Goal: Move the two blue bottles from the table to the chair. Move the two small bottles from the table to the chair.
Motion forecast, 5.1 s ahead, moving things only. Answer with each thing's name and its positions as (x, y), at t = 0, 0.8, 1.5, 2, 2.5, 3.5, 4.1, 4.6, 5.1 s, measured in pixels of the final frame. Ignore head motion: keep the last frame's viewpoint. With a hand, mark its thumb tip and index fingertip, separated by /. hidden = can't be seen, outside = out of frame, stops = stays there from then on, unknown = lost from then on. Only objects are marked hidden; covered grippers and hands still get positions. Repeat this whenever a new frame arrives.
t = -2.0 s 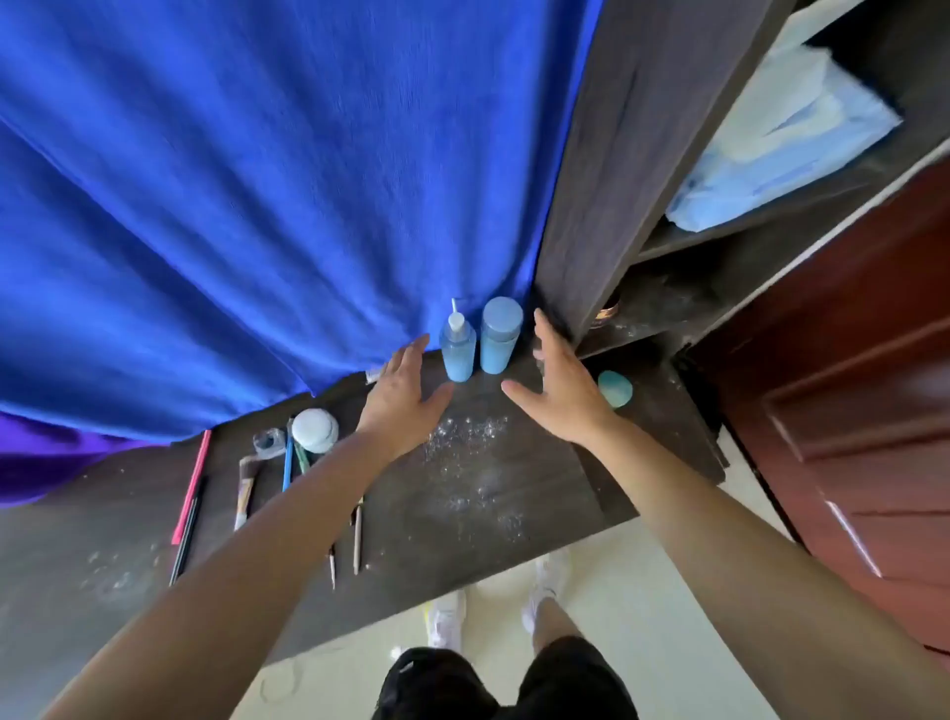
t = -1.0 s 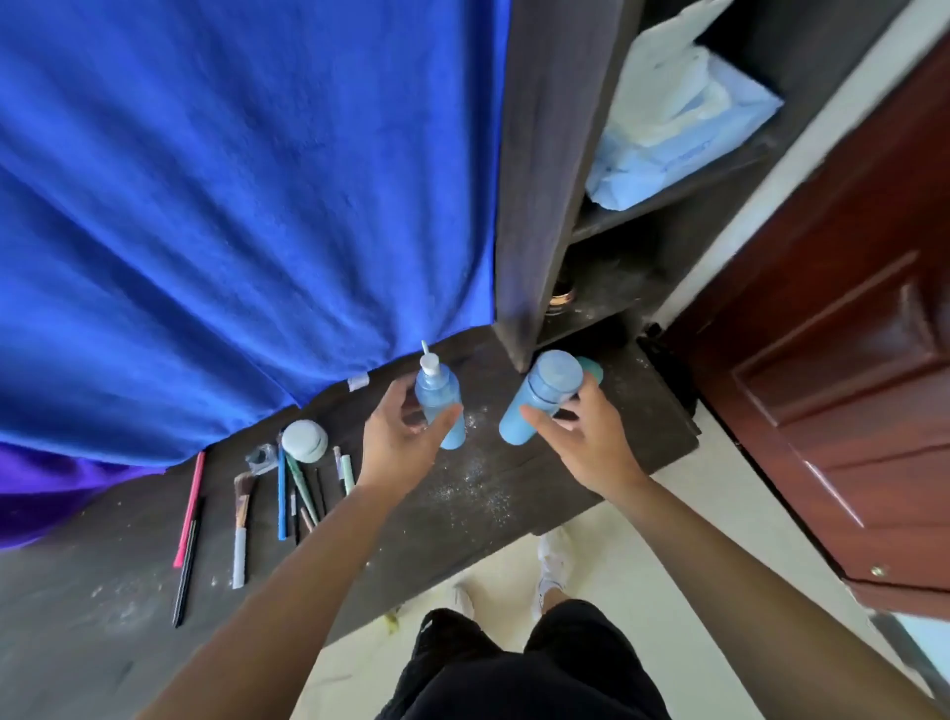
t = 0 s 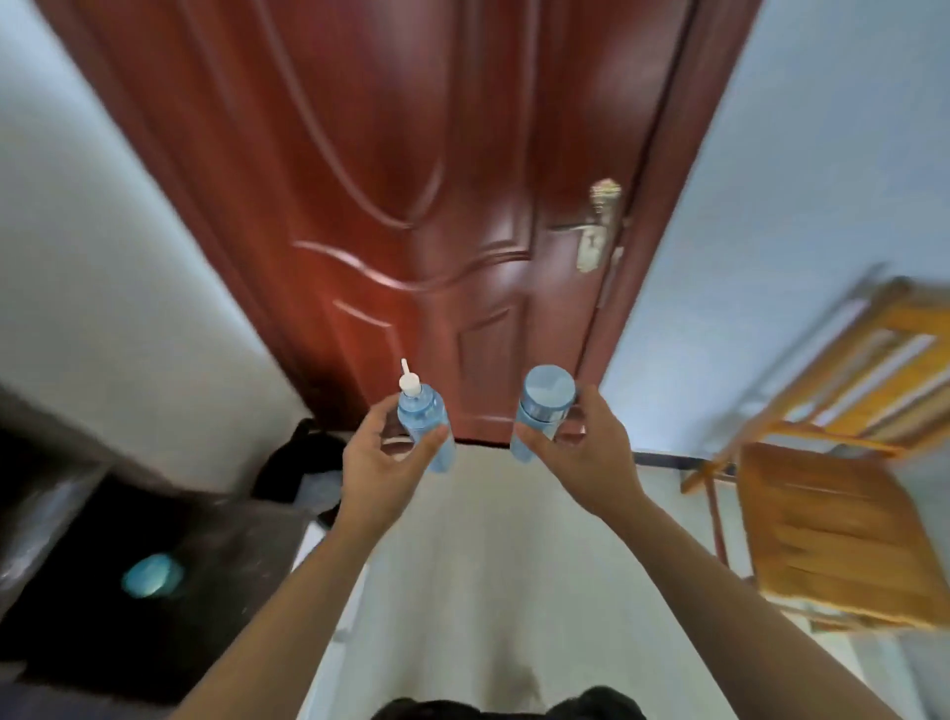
blue pump bottle: (425, 420) (884, 326) (934, 387) (841, 446) (808, 458) stops
blue bottle with wide cap: (542, 410) outside outside (907, 461) (863, 472) stops
left hand: (441, 435)/(418, 401) (897, 342)/(886, 314) outside/(923, 379) (862, 453)/(836, 436) (827, 466)/(806, 446) outside outside unknown
right hand: (520, 428)/(553, 386) outside outside (890, 460)/(915, 450) (850, 477)/(868, 466) outside outside outside outside

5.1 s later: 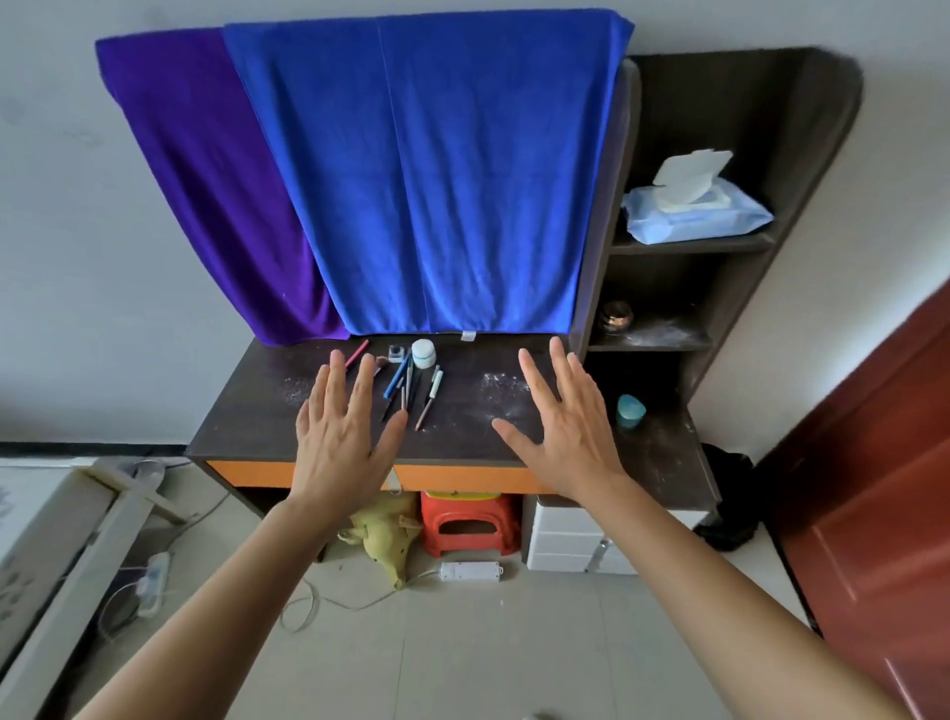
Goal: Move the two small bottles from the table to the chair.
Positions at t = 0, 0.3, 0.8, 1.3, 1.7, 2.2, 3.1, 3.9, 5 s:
small square glass bottle with black cap: (396, 353) (396, 353) (396, 353) (396, 353) (388, 338) (431, 245) outside hidden outside
small bottle with white cap: (423, 353) (423, 353) (423, 353) (423, 353) (437, 334) (498, 278) outside hidden hidden
left hand: (399, 414)/(365, 359) (365, 372)/(340, 336) (365, 350)/(359, 331) (397, 364)/(390, 348) (394, 342)/(386, 336) (434, 255)/(429, 240) outside unknown
right hand: (499, 421)/(528, 352) (444, 362)/(463, 307) (413, 344)/(436, 311) (411, 364)/(430, 341) (423, 340)/(443, 328) (477, 284)/(510, 264) outside unknown

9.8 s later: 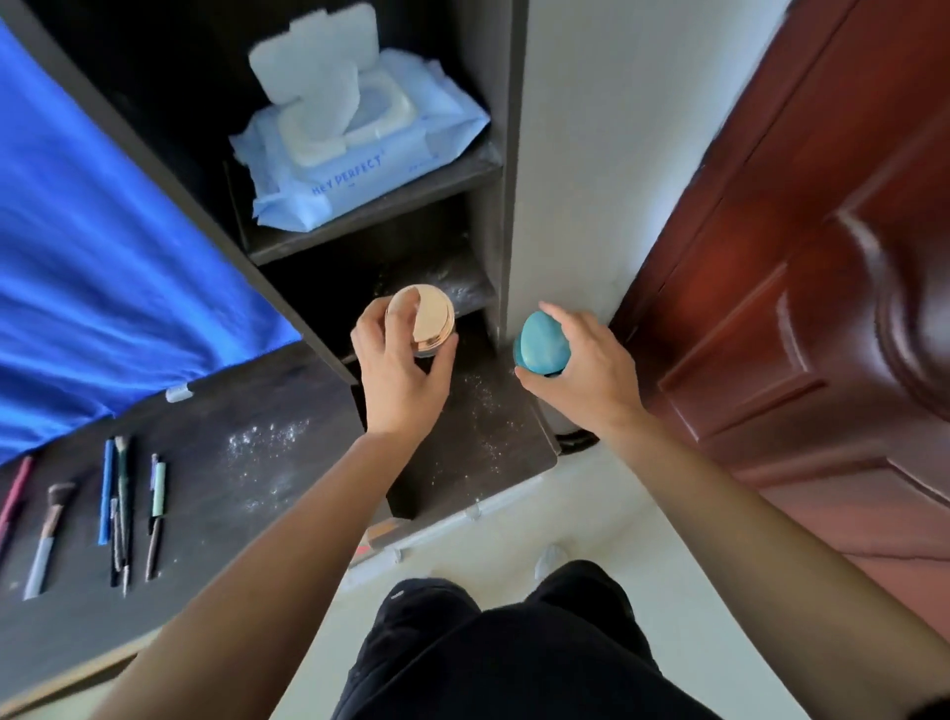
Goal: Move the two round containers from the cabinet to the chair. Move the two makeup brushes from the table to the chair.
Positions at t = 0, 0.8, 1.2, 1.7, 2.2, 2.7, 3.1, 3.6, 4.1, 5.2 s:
teal round container: (542, 344) outside hidden hidden hidden outside outside stops
round jar with rose-gold lid: (423, 319) outside hidden hidden outside outside outside outside stops
left hand: (450, 342)/(414, 298) outside unknown
right hand: (518, 372)/(544, 306) outside unknown

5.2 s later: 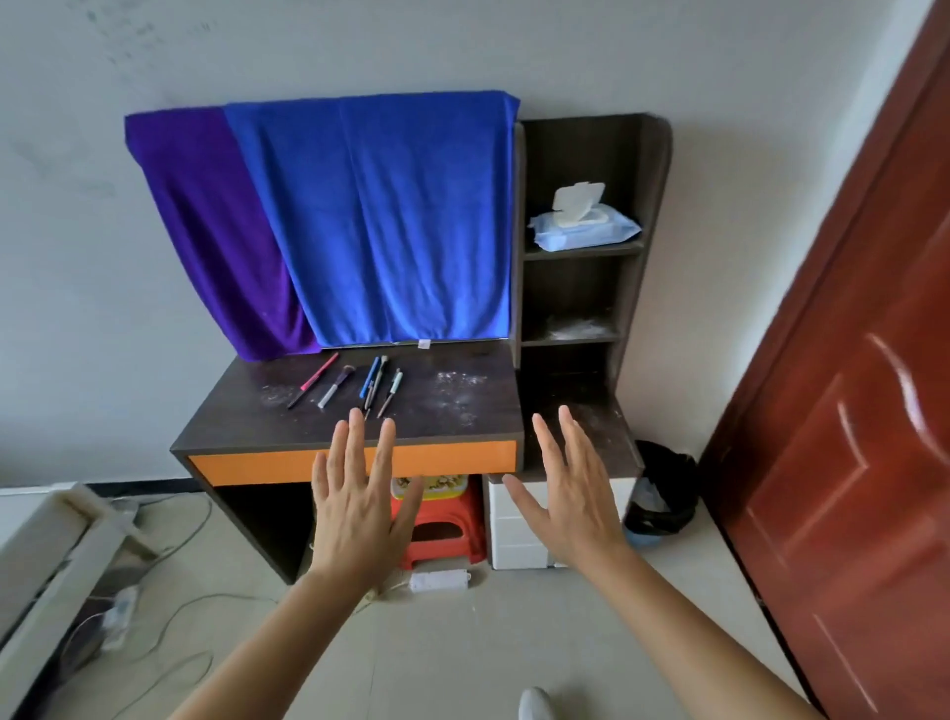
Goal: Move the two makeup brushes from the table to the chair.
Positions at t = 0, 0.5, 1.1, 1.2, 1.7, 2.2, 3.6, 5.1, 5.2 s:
large makeup brush with white handle: (335, 386) (335, 386) (335, 386) (335, 386) (345, 383) (353, 386) (543, 453) hidden hidden
thin black makeup brush and pale green stick: (395, 383) (395, 383) (395, 383) (395, 383) (387, 387) (402, 392) (567, 597) hidden hidden
left hand: (417, 477)/(386, 426) (361, 374)/(335, 349) (323, 369)/(313, 353) (330, 374)/(321, 359) (342, 394)/(341, 383) (345, 388)/(347, 384) (526, 464)/(538, 450) unknown
right hand: (510, 474)/(542, 414) (435, 363)/(452, 333) (388, 363)/(411, 349) (386, 370)/(410, 359) (379, 386)/(393, 385) (398, 392)/(404, 395) (552, 589)/(547, 606) unknown

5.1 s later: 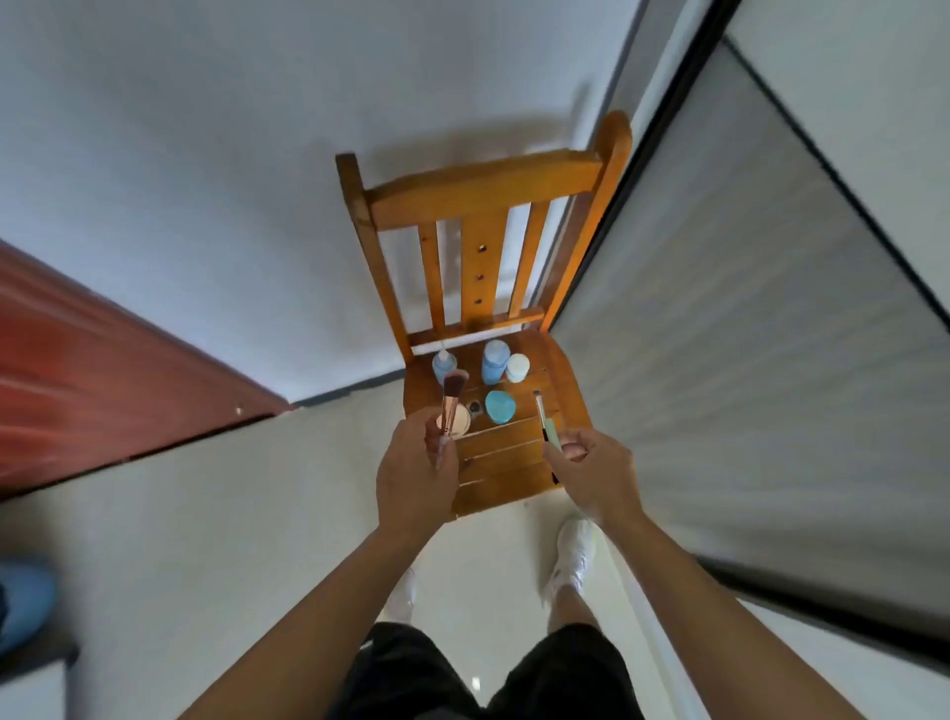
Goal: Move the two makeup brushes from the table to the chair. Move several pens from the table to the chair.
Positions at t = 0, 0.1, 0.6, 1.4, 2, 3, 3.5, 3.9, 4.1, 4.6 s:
large makeup brush with white handle: (448, 414) (465, 418) (490, 443) (491, 456) (491, 456) hidden hidden hidden hidden hidden
left hand: (450, 427)/(439, 411) (467, 430)/(460, 422) (495, 453)/(486, 446) (463, 437)/(436, 410) outside unknown
right hand: (543, 443)/(555, 447) (555, 435)/(565, 437) (537, 429)/(548, 438) (531, 412)/(546, 379) (77, 192)/(26, 23) unknown

